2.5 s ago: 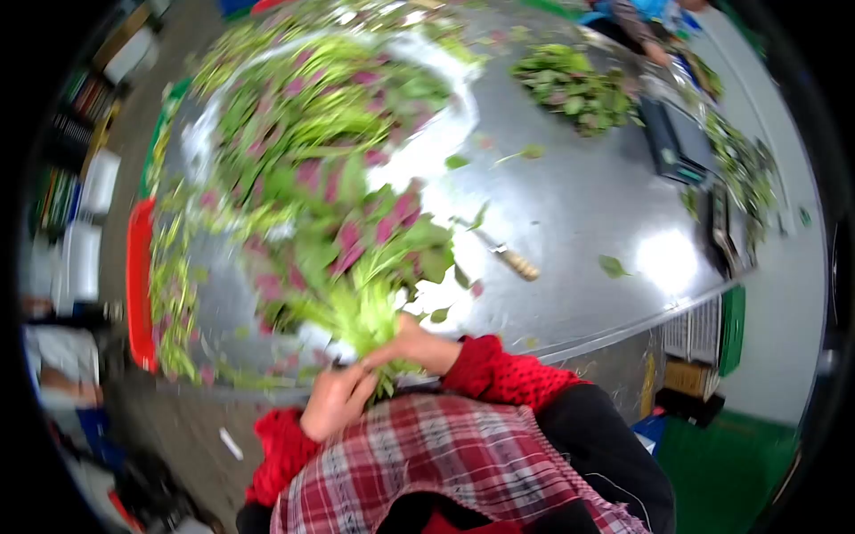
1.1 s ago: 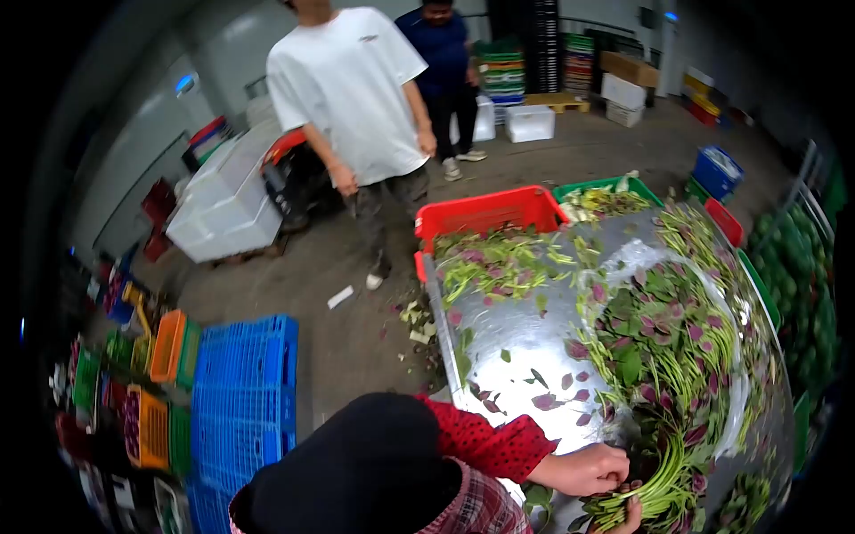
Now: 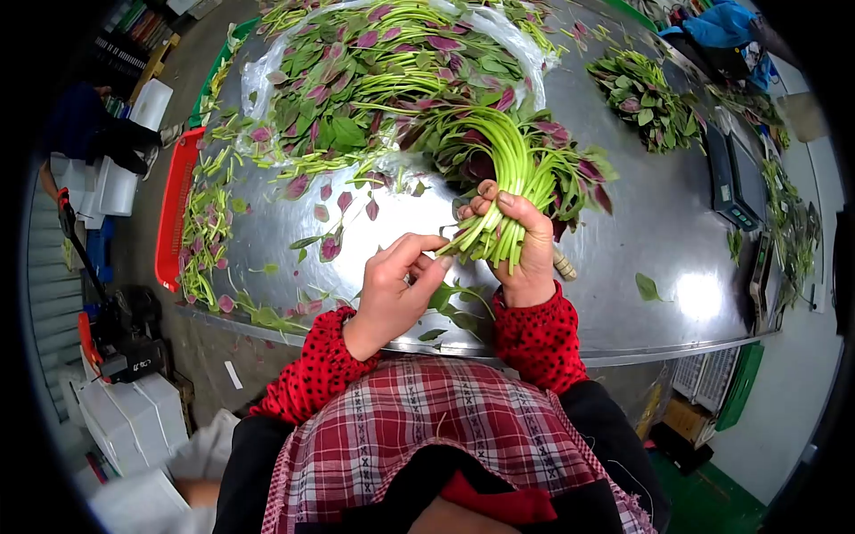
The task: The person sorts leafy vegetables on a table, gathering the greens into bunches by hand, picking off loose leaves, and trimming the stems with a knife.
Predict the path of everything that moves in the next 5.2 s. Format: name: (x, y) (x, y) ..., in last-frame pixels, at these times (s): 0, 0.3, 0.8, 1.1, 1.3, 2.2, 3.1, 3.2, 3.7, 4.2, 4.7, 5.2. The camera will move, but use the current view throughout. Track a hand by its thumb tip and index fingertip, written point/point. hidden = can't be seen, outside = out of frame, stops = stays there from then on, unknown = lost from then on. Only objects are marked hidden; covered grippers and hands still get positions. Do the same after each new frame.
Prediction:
bunch of green and purple amaranth: (510, 180) (529, 177) (573, 180) (573, 180) (573, 179) (739, 170) (690, 212) stops
small heap of loose leaves: (452, 304) (452, 304) (452, 304) (452, 304) (452, 304) (452, 304) (478, 241) (469, 249) (420, 307) (396, 322) stops
thin leafy sprig: hidden hidden hidden hidden hidden (500, 179) (500, 179) (500, 170) (476, 161) hidden hidden hidden
left hand: (446, 262)/(441, 247) (467, 274)/(456, 283) (490, 266)/(478, 250) (486, 235)/(478, 243) (477, 262)/(471, 265) (331, 264)/(334, 258) (511, 285)/(525, 257) (491, 296)/(506, 268) (414, 279)/(415, 247) (384, 244)/(375, 248) (466, 257)/(467, 252) (424, 238)/(429, 216)
right hand: (505, 197)/(483, 187) (521, 193)/(504, 184) (536, 185)/(525, 171) (544, 186)/(531, 172) (552, 181)/(540, 168) (715, 170)/(710, 162) (563, 148)/(568, 141) (523, 156)/(520, 150) (481, 178)/(489, 179) (502, 247)/(496, 232) (506, 225)/(497, 235) (690, 179)/(697, 195)

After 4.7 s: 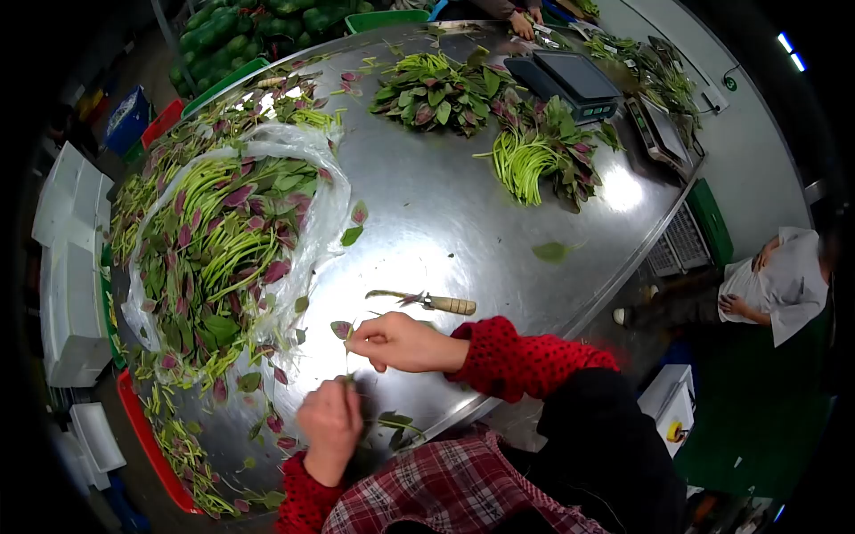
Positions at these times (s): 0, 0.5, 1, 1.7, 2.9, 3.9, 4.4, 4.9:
bunch of green and purple amaranth: hidden hidden hidden hidden (176, 185) (145, 221) (137, 240) (73, 325)
knife with wooden handle: (427, 300) (427, 300) (413, 353) (429, 350) stops
left hand: (348, 386)/(345, 382) (324, 378)/(313, 361) (233, 426)/(222, 410) (193, 298)/(172, 282) (179, 198)/(163, 189) (153, 223)/(143, 203) (129, 227)/(124, 210) (57, 319)/(50, 284)
right hand: (349, 347)/(356, 353) (507, 139)/(526, 144) (425, 368)/(427, 346) (291, 270)/(297, 261) (298, 261)/(305, 256) (155, 184)/(150, 173) (187, 209)/(187, 190) (141, 239)/(139, 202)

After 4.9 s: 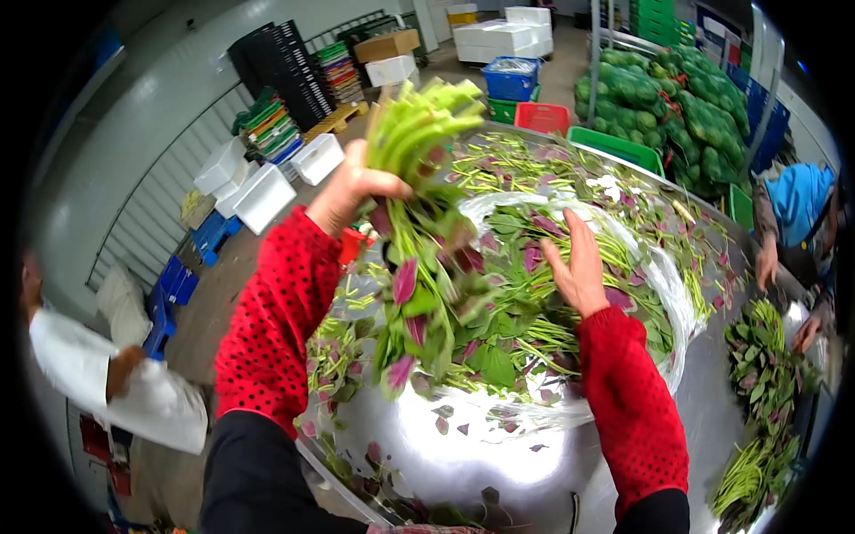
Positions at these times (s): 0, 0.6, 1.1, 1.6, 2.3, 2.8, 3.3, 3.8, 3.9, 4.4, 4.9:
bunch of green and purple amaranth: (417, 220) (421, 510) outside outside outside outside outside outside outside outside (372, 521)
left hand: (406, 190)/(429, 146) (452, 473)/(480, 410) outside/(463, 488) outside outside/(414, 528) outside outside/(470, 528) outside/(490, 511) outside/(482, 507) outside/(441, 507) outside/(421, 514)
right hand: (545, 243)/(570, 210) (371, 493)/(406, 419) (360, 523)/(366, 523) outside unknown

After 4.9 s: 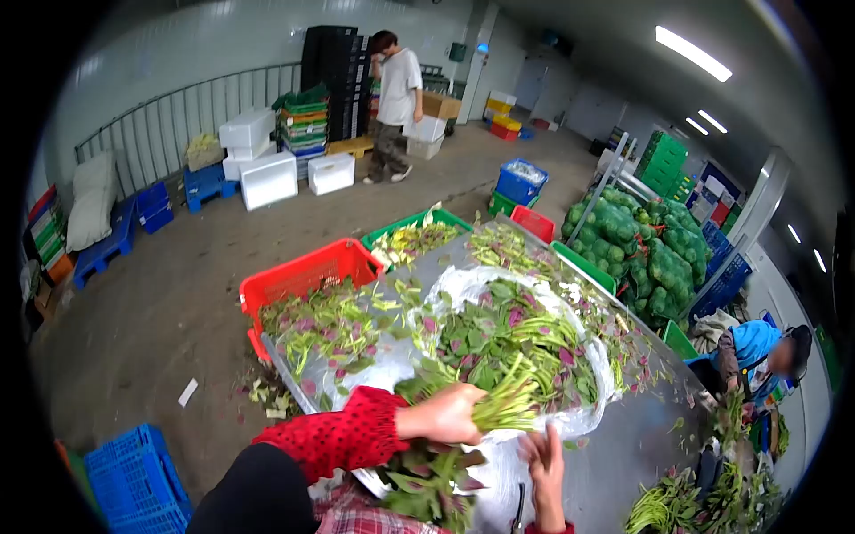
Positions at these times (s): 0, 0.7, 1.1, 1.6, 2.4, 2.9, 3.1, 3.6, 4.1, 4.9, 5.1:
bunch of green and purple amaranth: (448, 421) (421, 372) (419, 375) (415, 369) (479, 426) (521, 466) (446, 409) (439, 403) (481, 437) (534, 459) (482, 489)
knife with wooden handle: (518, 514) (516, 497) (483, 435) (464, 441) (503, 449) outside stops
left hand: (478, 433)/(488, 410) (451, 403)/(455, 393) (455, 419)/(456, 408) (454, 413)/(455, 404) (491, 401)/(495, 382) (499, 455)/(509, 445) (426, 387)/(436, 378) (450, 390)/(457, 371) (491, 432)/(502, 417) (505, 442)/(511, 430) (450, 479)/(463, 471)
right hand: (526, 463)/(550, 425) (505, 498)/(525, 492) (475, 445)/(486, 440) (456, 454)/(466, 456) (504, 451)/(508, 447) outside (471, 502)/(484, 494) (476, 420)/(479, 413) (503, 430)/(508, 427) (447, 525)/(451, 510) outside

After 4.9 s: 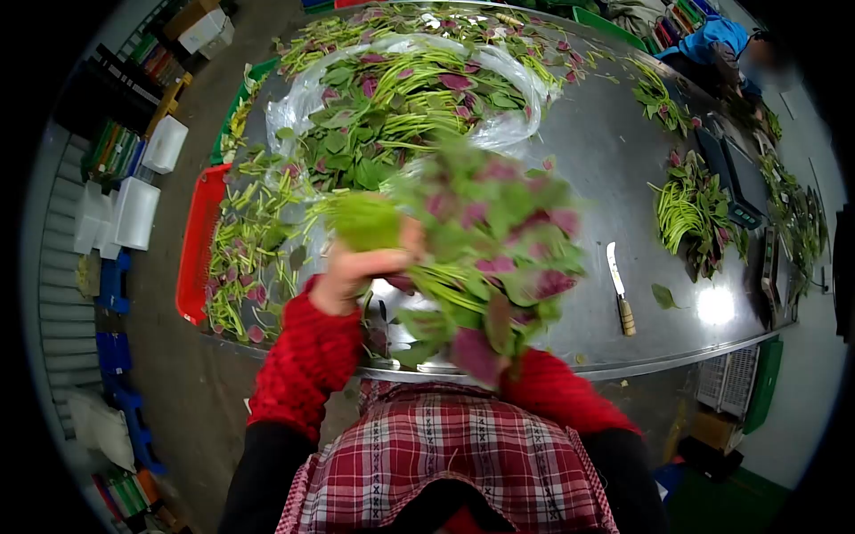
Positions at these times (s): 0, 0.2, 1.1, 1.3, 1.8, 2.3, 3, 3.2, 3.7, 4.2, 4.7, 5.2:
bunch of green and purple amaranth: (461, 254) (453, 310) (362, 298) (422, 297) (432, 293) (436, 306) (437, 309) (439, 311) (349, 339) (349, 369) (352, 367) (354, 362)
left hand: (394, 263)/(398, 236) (407, 325)/(416, 302) (316, 278)/(351, 231) (419, 236)/(422, 211) (432, 284)/(436, 289) (438, 307)/(439, 299) (441, 315)/(448, 308) (440, 338)/(449, 326) (339, 389)/(359, 349) (354, 413)/(363, 367) (365, 420)/(369, 361) (374, 418)/(381, 377)
right hand: (460, 363)/(453, 342) (533, 368)/(525, 347) (405, 293)/(363, 235) (438, 301)/(436, 284) (427, 309)/(428, 293) (436, 297)/(431, 297) (438, 306)/(436, 307) (435, 305)/(435, 306) (354, 355)/(355, 329) (465, 283)/(455, 309) (450, 284)/(449, 278) (391, 358)/(394, 326)

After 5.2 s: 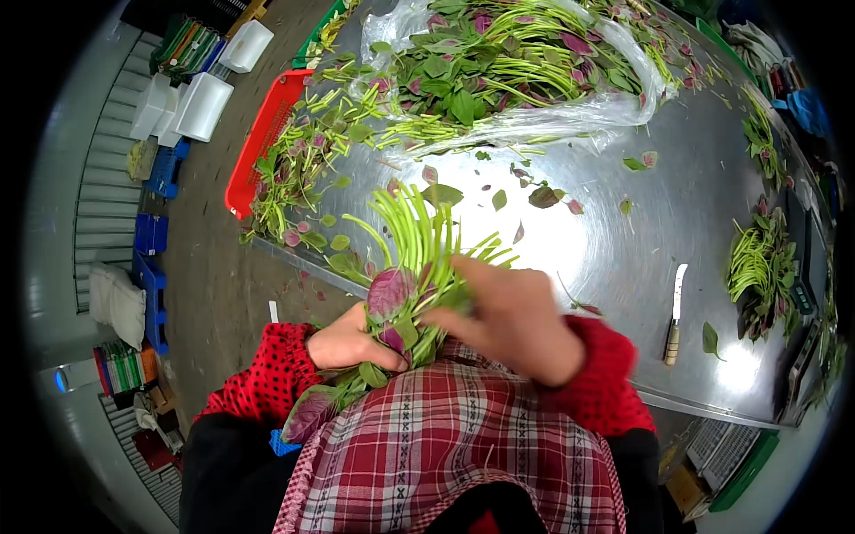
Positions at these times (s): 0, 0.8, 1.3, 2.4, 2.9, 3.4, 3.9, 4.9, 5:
bunch of green and purple amaranth: (401, 300) (401, 313) (399, 317) (445, 324) (455, 323) (434, 318) (423, 315) (486, 223) (479, 228)
left hand: (402, 367)/(423, 324) (400, 372)/(415, 331) (400, 366)/(400, 344) (411, 378)/(423, 349) (421, 367)/(433, 343) (406, 374)/(430, 336) (396, 375)/(420, 313) (453, 237)/(477, 216) (436, 275)/(458, 228)
right hand: (444, 309)/(460, 275) (421, 301)/(420, 279) (438, 288)/(445, 285) (467, 236)/(482, 219) (482, 256)/(467, 248) (504, 266)/(489, 264) (568, 242)/(562, 239) (493, 310)/(459, 293) (477, 317)/(457, 298)

